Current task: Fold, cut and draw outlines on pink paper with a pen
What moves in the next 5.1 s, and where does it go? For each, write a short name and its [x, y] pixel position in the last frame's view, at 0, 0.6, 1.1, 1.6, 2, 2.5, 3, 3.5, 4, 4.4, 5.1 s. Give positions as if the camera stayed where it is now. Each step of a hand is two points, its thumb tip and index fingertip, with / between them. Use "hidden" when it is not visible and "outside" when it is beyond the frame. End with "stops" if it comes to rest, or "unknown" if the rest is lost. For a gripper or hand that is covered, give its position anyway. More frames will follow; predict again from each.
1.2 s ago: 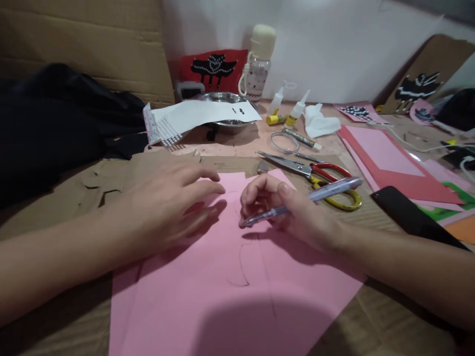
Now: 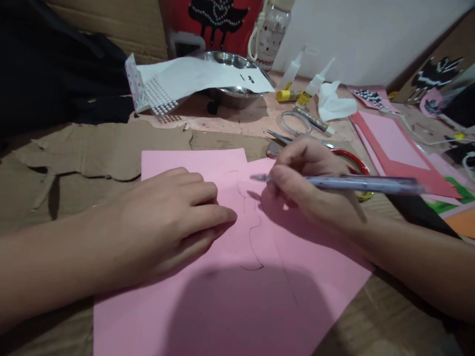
purple pen: [338, 183] [326, 191] [298, 239] [306, 260] [382, 177] [333, 188] [319, 185] [316, 188] [316, 188] [316, 188] [320, 191]
small gray eraser: [272, 150] [265, 169] [244, 205] [245, 220] [257, 162] [265, 154] stops
left hand: [223, 220]/[229, 225] [223, 227]/[229, 234] [222, 229]/[228, 237] [222, 230]/[229, 238] [217, 227]/[216, 234] [219, 227]/[224, 227] [220, 228]/[227, 225] stops
right hand: [262, 160]/[277, 175] [267, 172]/[261, 171] [258, 217]/[258, 225] [258, 220]/[253, 231] [290, 142]/[270, 162] [264, 179]/[278, 183] [253, 181]/[281, 188] [253, 184]/[280, 190] [251, 184]/[280, 191] [250, 185]/[279, 191] [251, 192]/[282, 195]

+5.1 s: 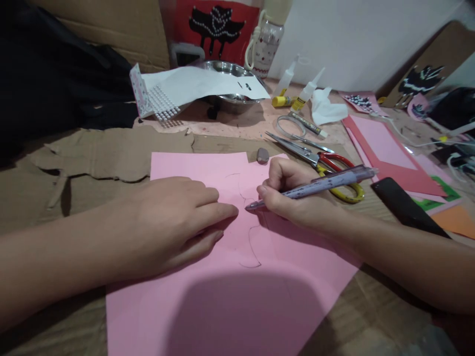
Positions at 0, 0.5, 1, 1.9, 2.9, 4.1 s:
purple pen: [312, 189] [312, 189] [311, 188] [310, 192] [310, 194] [328, 169]
small pink paper with drawn outline: [209, 229] [209, 229] [209, 229] [209, 229] [209, 229] [214, 215]
left hand: [222, 224]/[228, 222] [222, 225]/[228, 222] [224, 224]/[228, 222] [222, 223]/[227, 222] [220, 224]/[227, 223] [184, 161]/[194, 147]
right hand: [250, 191]/[279, 194] [250, 189]/[279, 195] [251, 190]/[277, 196] [251, 196]/[278, 199] [251, 205]/[277, 203] [290, 138]/[270, 152]

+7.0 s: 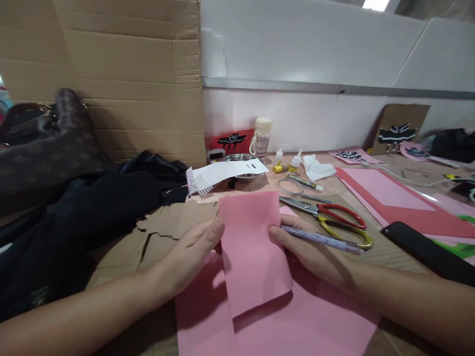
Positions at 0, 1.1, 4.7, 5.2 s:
purple pen: hidden [323, 235] [314, 243] [310, 239]
small pink paper with drawn outline: [254, 251] [263, 274] [248, 225] [241, 215]
left hand: [237, 218]/[234, 248] [249, 240]/[222, 270] unknown

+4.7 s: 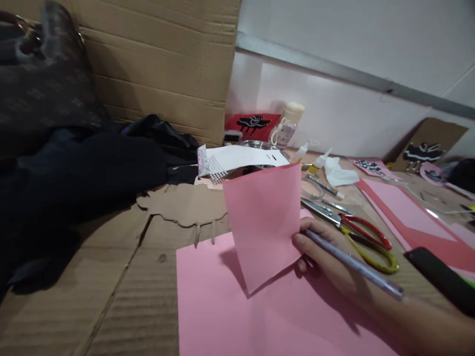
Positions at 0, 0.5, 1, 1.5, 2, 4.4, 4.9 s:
purple pen: [352, 262] [348, 256] [358, 263] [356, 261] [356, 263] [341, 238] [320, 243]
small pink paper with drawn outline: [265, 223] [260, 212] [266, 216] [289, 230] [290, 231] [291, 297] [288, 308]
right hand: [286, 230]/[290, 240] [285, 231]/[291, 238] [300, 229]/[300, 239] [304, 234]/[291, 239] [301, 237]/[297, 246] [294, 227]/[308, 221] [294, 234]/[299, 230]

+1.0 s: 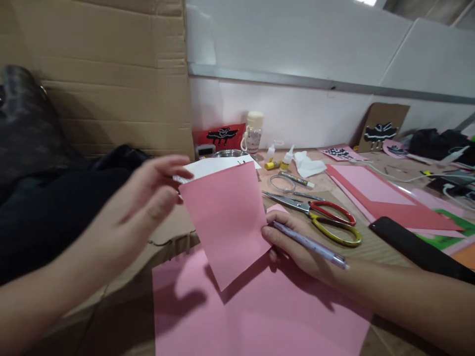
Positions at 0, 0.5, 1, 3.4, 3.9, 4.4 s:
purple pen: [308, 244] [306, 242] [306, 244] [301, 225] [288, 234] [288, 241]
small pink paper with drawn outline: [229, 220] [237, 228] [237, 229] [253, 286] [258, 298] [269, 317]
left hand: [171, 203]/[198, 193] [221, 247]/[240, 228] [229, 243]/[241, 233] [215, 248]/[225, 231] [218, 253]/[220, 257] [214, 350]/[252, 309]
right hand: [259, 225]/[266, 234] [260, 229]/[259, 235] [258, 231]/[264, 241] [262, 224]/[274, 216] [266, 230]/[270, 226] [267, 235]/[271, 235]

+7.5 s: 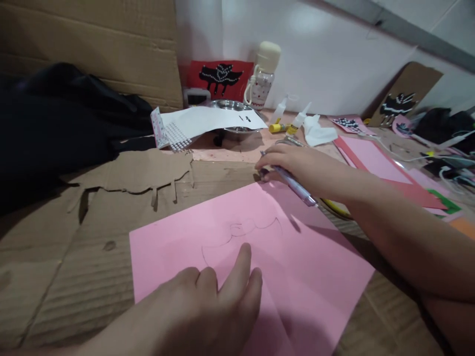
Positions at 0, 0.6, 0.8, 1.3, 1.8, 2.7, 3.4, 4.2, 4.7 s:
purple pen: [289, 181] [279, 249] [273, 247] [260, 249] [275, 254] [276, 242] [298, 197] [290, 206] [287, 208]
small gray eraser: [258, 174] [241, 225] [240, 224] hidden hidden hidden [279, 179] stops
left hand: [216, 317]/[247, 275] [236, 307]/[253, 273] [244, 307]/[252, 272] [239, 304]/[249, 275] [224, 305]/[250, 276] [224, 293]/[247, 272] [211, 300]/[244, 276] [238, 311]/[249, 273] [239, 310]/[246, 274]
right hand: [269, 171]/[258, 176] [252, 230]/[242, 239] [254, 227]/[242, 236] [249, 232]/[238, 244] [252, 232]/[241, 245] [245, 219]/[238, 220] [263, 178]/[244, 198] [224, 219]/[248, 220] [222, 225]/[246, 221]

